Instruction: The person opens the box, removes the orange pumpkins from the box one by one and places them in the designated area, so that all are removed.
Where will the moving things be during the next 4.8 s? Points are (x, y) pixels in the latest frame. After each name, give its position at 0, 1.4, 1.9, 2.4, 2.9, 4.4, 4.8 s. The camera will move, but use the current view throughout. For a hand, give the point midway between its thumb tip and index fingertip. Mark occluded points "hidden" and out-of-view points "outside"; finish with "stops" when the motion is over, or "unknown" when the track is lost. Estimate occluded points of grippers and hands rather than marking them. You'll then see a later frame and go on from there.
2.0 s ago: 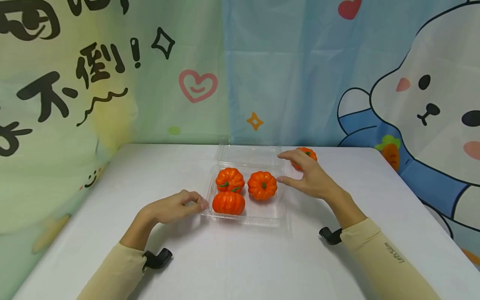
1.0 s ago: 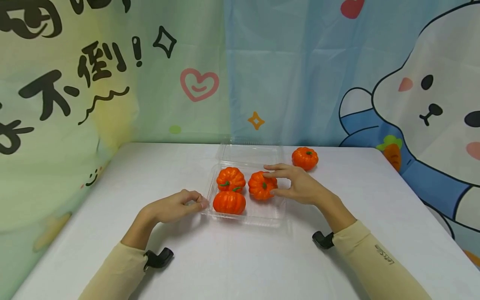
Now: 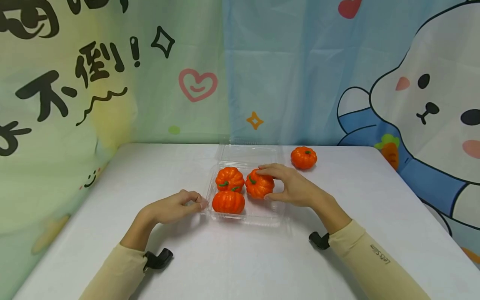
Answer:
small orange pumpkin: (259, 184) (289, 166) (300, 165) (307, 168) (313, 172) (311, 176) (309, 174)
right hand: (267, 184) (296, 169) (306, 168) (314, 170) (320, 173) (317, 174) (321, 167)

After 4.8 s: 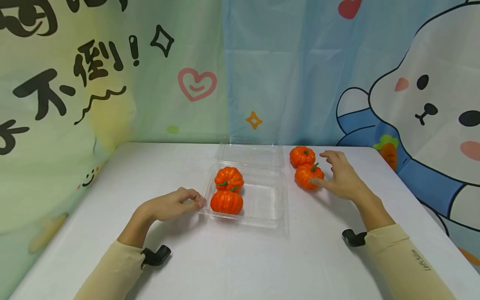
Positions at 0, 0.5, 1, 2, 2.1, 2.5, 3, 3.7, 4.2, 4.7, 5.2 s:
right hand: (319, 167) (309, 163) (298, 163) (276, 168) (274, 169) (266, 168) (255, 168) (243, 174) (239, 180) (240, 181) (242, 174)

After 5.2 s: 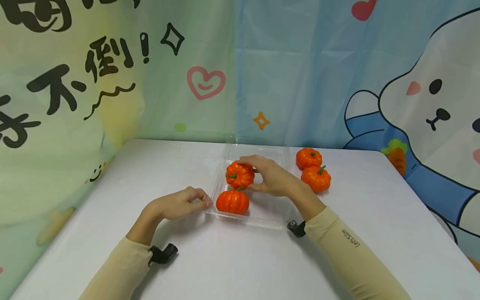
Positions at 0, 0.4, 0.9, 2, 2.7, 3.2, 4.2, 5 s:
small orange pumpkin: (240, 175) (247, 169) (255, 166) (282, 168) (306, 173) (314, 180) (326, 201) (330, 205)
right hand: (249, 175) (255, 170) (263, 167) (288, 170) (313, 176) (321, 181) (331, 198) (335, 201)

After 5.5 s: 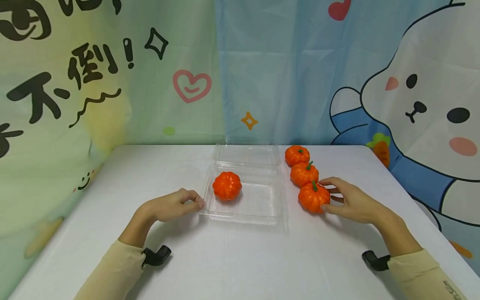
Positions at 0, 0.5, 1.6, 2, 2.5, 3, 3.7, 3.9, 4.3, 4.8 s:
right hand: (323, 195) (318, 183) (277, 174) (265, 174) (248, 178) (238, 188) (233, 192) (234, 192) (231, 190) (230, 186)

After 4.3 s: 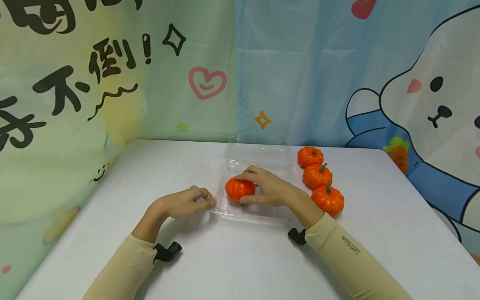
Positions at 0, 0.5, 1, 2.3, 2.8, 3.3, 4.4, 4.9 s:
small orange pumpkin: (241, 189) (244, 187) (246, 186) (274, 182) (286, 187) (301, 190) (330, 212) (338, 222)
right hand: (244, 189) (243, 185) (250, 186) (277, 183) (292, 186) (311, 190) (337, 211) (344, 221)

